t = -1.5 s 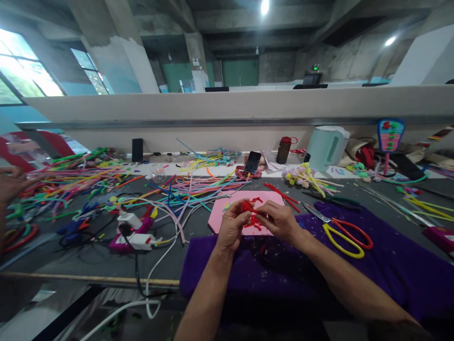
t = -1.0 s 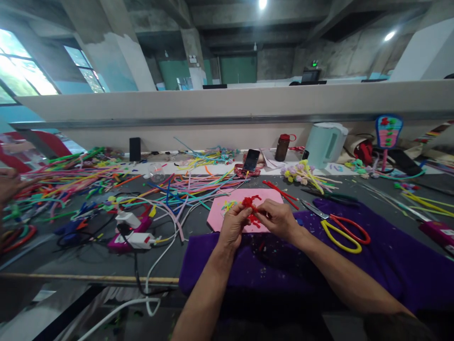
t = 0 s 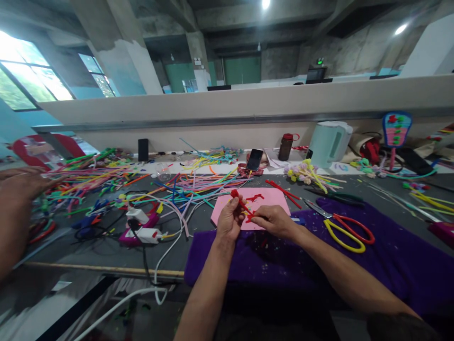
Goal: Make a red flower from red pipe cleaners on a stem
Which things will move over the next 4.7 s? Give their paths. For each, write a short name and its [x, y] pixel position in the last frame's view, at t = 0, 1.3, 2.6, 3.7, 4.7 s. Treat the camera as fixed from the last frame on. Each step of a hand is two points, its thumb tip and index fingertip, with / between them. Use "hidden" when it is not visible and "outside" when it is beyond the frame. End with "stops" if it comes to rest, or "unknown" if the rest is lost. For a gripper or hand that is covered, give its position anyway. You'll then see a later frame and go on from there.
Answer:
red pipe cleaner flower on a stem: [245, 208] [234, 197] [245, 212] [247, 212] [248, 215]
blue hot glue gun: [297, 221] [297, 221] [297, 221] [295, 215] [292, 199]
left hand: [239, 199]/[241, 197] [220, 188]/[222, 188] [246, 194]/[250, 196] stops
right hand: [253, 221]/[255, 224] [265, 207]/[267, 215] [267, 206]/[266, 208] [303, 225]/[306, 228] [303, 208]/[298, 205]

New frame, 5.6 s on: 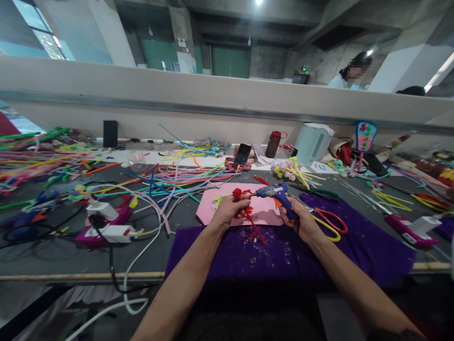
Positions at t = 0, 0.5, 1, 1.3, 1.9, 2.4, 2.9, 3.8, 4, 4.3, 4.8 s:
red pipe cleaner flower on a stem: [248, 213] [248, 210] [237, 213] [238, 211] [241, 206] [238, 208] stops
blue hot glue gun: [279, 195] [288, 192] [290, 192] [288, 194] [283, 171] [277, 184] [274, 190] [274, 192] stops
left hand: [251, 202]/[249, 199] [248, 201]/[249, 198] [245, 195]/[245, 197] [242, 194]/[242, 198] [238, 191]/[241, 190] [236, 190]/[240, 192] [238, 191]/[241, 194] [240, 193]/[243, 196] stops
right hand: [291, 202]/[282, 201] [295, 202]/[291, 196] [298, 203]/[291, 201] [298, 206]/[288, 200] [281, 188]/[274, 180] [283, 190]/[269, 191] [278, 199]/[265, 200] [276, 199]/[265, 201] [276, 199]/[265, 202] [274, 200]/[266, 204] [273, 202]/[268, 209]

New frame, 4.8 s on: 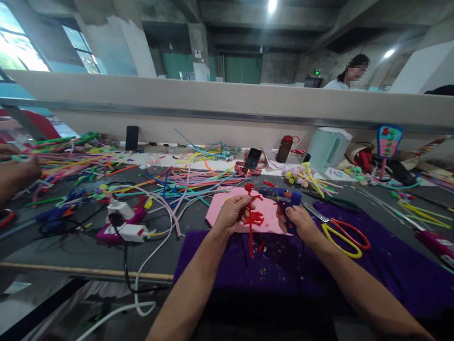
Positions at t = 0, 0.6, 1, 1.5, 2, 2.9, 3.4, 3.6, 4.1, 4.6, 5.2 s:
red pipe cleaner flower on a stem: [250, 216] [251, 217] [250, 217] [249, 217] [249, 218] [244, 212] stops
blue hot glue gun: [284, 199] [282, 200] [284, 201] [281, 201] [282, 201] [285, 203] [280, 226] stops
left hand: [251, 198]/[254, 203] [252, 198]/[255, 203] [251, 198]/[254, 203] [251, 197]/[253, 203] [251, 198]/[253, 203] [246, 194]/[249, 196] stops
right hand: [285, 209]/[280, 216] [283, 210]/[279, 219] [283, 211]/[279, 222] [283, 212]/[280, 226] [283, 212]/[280, 224] [284, 216]/[283, 213] [287, 231]/[287, 223] [275, 204]/[272, 205] [263, 193]/[262, 194] [262, 195]/[262, 197] [263, 197]/[260, 194]

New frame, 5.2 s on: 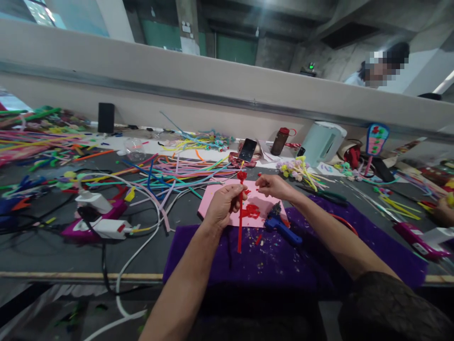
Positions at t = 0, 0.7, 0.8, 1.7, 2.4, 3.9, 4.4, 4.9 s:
red pipe cleaner flower on a stem: [240, 207] [248, 213] [250, 213] [249, 213] [247, 215] [238, 220] [239, 219] [237, 222]
left hand: [243, 186]/[246, 189] [252, 192]/[253, 197] [253, 193]/[253, 199] [253, 194]/[251, 202] [255, 195]/[252, 201] [254, 200]/[255, 209] stops
right hand: [260, 190]/[257, 188] [260, 189]/[261, 189] [259, 190]/[260, 191] [257, 193]/[257, 194] [259, 193]/[258, 198] [267, 193]/[264, 194] [267, 194]/[263, 197] [268, 195]/[264, 199]

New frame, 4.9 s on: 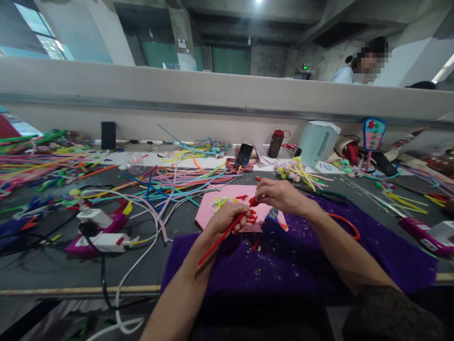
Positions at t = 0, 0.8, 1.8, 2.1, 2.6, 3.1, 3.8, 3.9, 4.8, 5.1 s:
red pipe cleaner flower on a stem: [231, 229] [228, 224] [229, 227] [229, 227] [230, 227] [239, 219] [246, 221] [244, 216] [246, 222] [247, 224]
blue hot glue gun: [274, 224] [274, 224] [274, 224] [274, 224] [274, 224] [274, 224] [274, 224] [274, 224] [285, 217] [298, 206]
left hand: [249, 207]/[249, 217] [245, 204]/[246, 213] [247, 207]/[249, 218] [248, 208]/[249, 219] [248, 207]/[250, 218] [241, 197]/[248, 201] [244, 200]/[245, 201] [244, 199]/[245, 200] [244, 200]/[249, 200] [247, 201]/[249, 204]
right hand: [260, 200]/[257, 204] [266, 185]/[257, 183] [256, 197]/[254, 200] [258, 199]/[256, 202] [258, 198]/[255, 203] [253, 196]/[253, 207] [243, 212]/[249, 221] [253, 207]/[256, 216] [288, 227]/[290, 223] [303, 220]/[287, 216]

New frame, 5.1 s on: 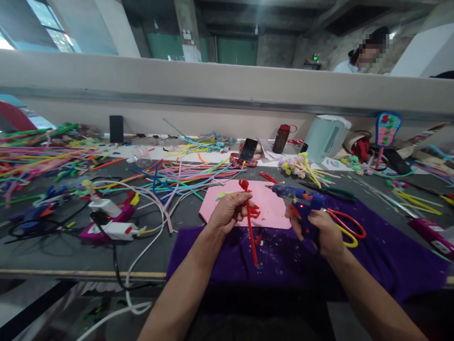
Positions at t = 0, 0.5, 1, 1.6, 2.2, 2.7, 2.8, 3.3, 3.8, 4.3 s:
red pipe cleaner flower on a stem: [250, 218] [252, 221] [252, 222] [252, 222] [252, 222] [251, 223] [252, 223] [250, 223] [246, 217] [238, 211]
blue hot glue gun: [302, 202] [292, 212] [289, 212] [287, 211] [286, 210] [285, 212] [285, 212] [284, 212] [284, 215] [275, 224]
left hand: [250, 196]/[252, 198] [254, 198]/[252, 207] [256, 200]/[253, 209] [256, 200]/[254, 210] [256, 200]/[254, 211] [256, 200]/[255, 211] [256, 200]/[254, 211] [256, 200]/[254, 211] [249, 195]/[249, 202] [241, 191]/[241, 197]
right hand: [307, 217]/[290, 212] [295, 227]/[279, 225] [292, 226]/[287, 241] [289, 226]/[283, 236] [287, 225]/[285, 242] [286, 226]/[281, 236] [286, 226]/[282, 238] [285, 227]/[280, 236] [288, 230]/[287, 217] [288, 225]/[283, 216]

